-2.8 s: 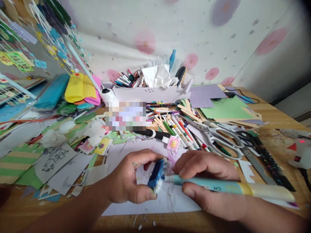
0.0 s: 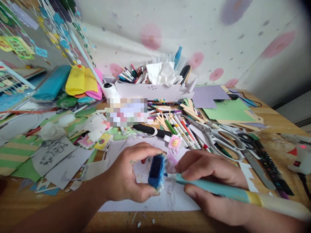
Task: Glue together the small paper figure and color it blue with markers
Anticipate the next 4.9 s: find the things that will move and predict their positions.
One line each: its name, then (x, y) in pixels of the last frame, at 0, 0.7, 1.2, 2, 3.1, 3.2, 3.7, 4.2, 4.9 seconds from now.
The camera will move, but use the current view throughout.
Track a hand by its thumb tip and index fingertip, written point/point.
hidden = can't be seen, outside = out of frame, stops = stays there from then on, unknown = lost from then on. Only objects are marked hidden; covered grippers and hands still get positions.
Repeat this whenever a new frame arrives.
small blue and white paper figure: (157, 172) (160, 171) (161, 170) (167, 168) (161, 176) (160, 176) (160, 177) (160, 176) (161, 178)
teal and yellow marker with blue tip: (236, 194) (239, 204) (242, 206) (253, 212) (255, 197) (251, 192) (249, 189) (238, 174) (231, 173)
left hand: (158, 194)/(165, 156) (161, 193)/(166, 153) (162, 195)/(169, 152) (163, 189)/(172, 155) (158, 203)/(169, 157) (156, 202)/(168, 156) (154, 197)/(166, 158) (154, 187)/(170, 158) (153, 183)/(171, 164)
right hand: (185, 190)/(186, 192) (182, 197)/(185, 195) (184, 197)/(188, 194) (185, 193)/(193, 191) (192, 181)/(197, 184) (191, 182)/(196, 182) (189, 177)/(193, 178) (187, 170)/(190, 170) (183, 168)/(187, 173)

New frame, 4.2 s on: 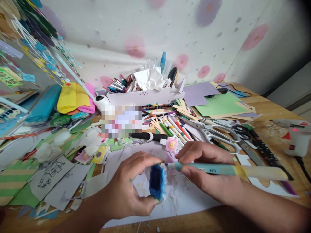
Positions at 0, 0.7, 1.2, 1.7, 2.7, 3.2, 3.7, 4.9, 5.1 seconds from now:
small blue and white paper figure: (157, 182) (159, 185) (160, 186) (159, 187) (158, 189) (156, 198) (155, 197) (157, 179) (157, 176)
teal and yellow marker with blue tip: (226, 170) (221, 169) (220, 166) (220, 163) (229, 171) (233, 175) (235, 178) (233, 181) (226, 186)
left hand: (153, 195)/(164, 163) (152, 190)/(166, 168) (152, 192)/(167, 171) (151, 192)/(166, 170) (146, 200)/(166, 166) outside/(167, 173) (161, 227)/(165, 169) (150, 192)/(163, 162) (152, 190)/(160, 164)
right hand: (180, 173)/(183, 173) (177, 171)/(181, 175) (178, 170)/(183, 175) (180, 171)/(187, 174) (184, 175)/(192, 178) (184, 180)/(194, 180) (185, 180)/(194, 178) (181, 180)/(187, 179) (180, 196)/(185, 194)

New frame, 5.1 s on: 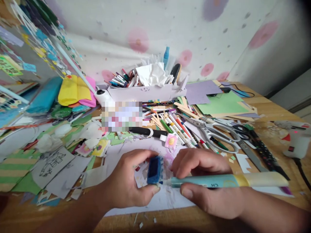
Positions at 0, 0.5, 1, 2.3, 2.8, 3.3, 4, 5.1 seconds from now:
teal and yellow marker with blue tip: (224, 181) (221, 179) (218, 180) (221, 179) (222, 177) (222, 177) (223, 180) (211, 161)
left hand: (151, 183)/(159, 159) (148, 178)/(152, 164) (150, 173)/(150, 159) (151, 180)/(153, 172) (154, 182)/(160, 168) (154, 181)/(161, 169) (158, 186)/(167, 172) (160, 185)/(164, 170)
right hand: (178, 189)/(182, 187) (174, 179)/(179, 179) (172, 175)/(178, 179) (176, 178)/(180, 180) (179, 182)/(184, 183) (177, 181)/(182, 181) (179, 184)/(181, 180) (175, 163)/(176, 155)

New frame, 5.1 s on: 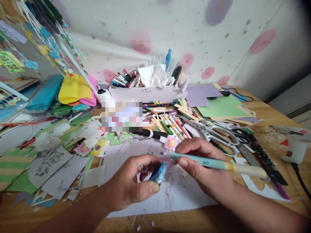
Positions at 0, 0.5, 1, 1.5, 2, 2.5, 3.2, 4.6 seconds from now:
small blue and white paper figure: (159, 173) (154, 165) (158, 165) (155, 164) (154, 168) (154, 170) (155, 173) (151, 169)
teal and yellow marker with blue tip: (213, 164) (197, 182) (197, 158) (196, 172) (235, 190) (222, 176) (226, 176) (212, 199)
left hand: (160, 187)/(164, 172) (166, 187)/(155, 161) (153, 168)/(151, 155) (161, 171)/(156, 154) (153, 170)/(157, 157) (160, 176)/(157, 165) (159, 181)/(159, 169) (149, 168)/(152, 163)
right hand: (176, 165)/(177, 158) (163, 181)/(164, 150) (170, 165)/(171, 141) (162, 167)/(165, 147) (183, 177)/(182, 174) (179, 169)/(178, 164) (181, 170)/(183, 166) (175, 179)/(169, 180)

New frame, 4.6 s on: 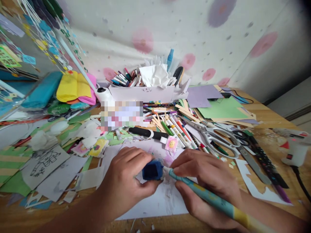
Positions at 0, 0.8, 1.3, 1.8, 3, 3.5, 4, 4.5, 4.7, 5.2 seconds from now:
small blue and white paper figure: (153, 171) (151, 171) (151, 173) (150, 171) (152, 171) (155, 175) (155, 175) (157, 176) (157, 175) (158, 178)
teal and yellow marker with blue tip: (220, 205) (208, 202) (211, 199) (219, 202) (235, 210) (241, 191) (246, 194) (246, 197) (246, 196) (249, 210)
left hand: (150, 170)/(153, 165) (149, 171)/(151, 170) (147, 172)/(151, 171) (148, 171)/(149, 169) (153, 180)/(156, 166) (158, 185)/(159, 168) (154, 181)/(161, 162) (159, 184)/(165, 162) (164, 189)/(166, 164) (164, 194)/(167, 166)
right hand: (179, 182)/(173, 184) (177, 180)/(168, 182) (176, 180)/(167, 177) (177, 183)/(168, 185) (182, 189)/(178, 190) (187, 184)/(189, 189) (188, 185)/(187, 186) (187, 186)/(187, 190) (188, 183)/(188, 181) (189, 189)/(187, 192)

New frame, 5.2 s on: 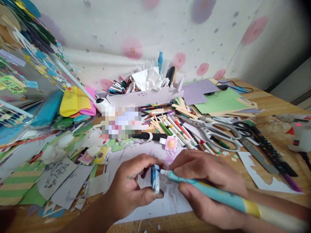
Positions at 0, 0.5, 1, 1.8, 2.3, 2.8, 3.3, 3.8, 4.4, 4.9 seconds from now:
small blue and white paper figure: (155, 179) (155, 176) (154, 173) (154, 175) (156, 176) (155, 175) (156, 179) (156, 180) (157, 185) (155, 185)
teal and yellow marker with blue tip: (231, 201) (220, 210) (209, 212) (229, 184) (225, 211) (223, 217) (231, 207) (226, 206) (230, 196) (232, 184)
left hand: (163, 193)/(163, 166) (164, 194)/(162, 169) (162, 187)/(161, 165) (162, 187)/(161, 161) (165, 193)/(166, 168) (163, 200)/(167, 171) (161, 198)/(162, 179) (160, 198)/(161, 181) (159, 207)/(162, 185) (158, 209)/(163, 189)
right hand: (180, 186)/(174, 189) (175, 190)/(170, 186) (174, 193)/(169, 192) (180, 183)/(180, 185) (176, 193)/(172, 196) (177, 195)/(170, 194) (179, 190)/(172, 196) (179, 188)/(172, 202) (183, 191)/(175, 201) (183, 184)/(175, 192)

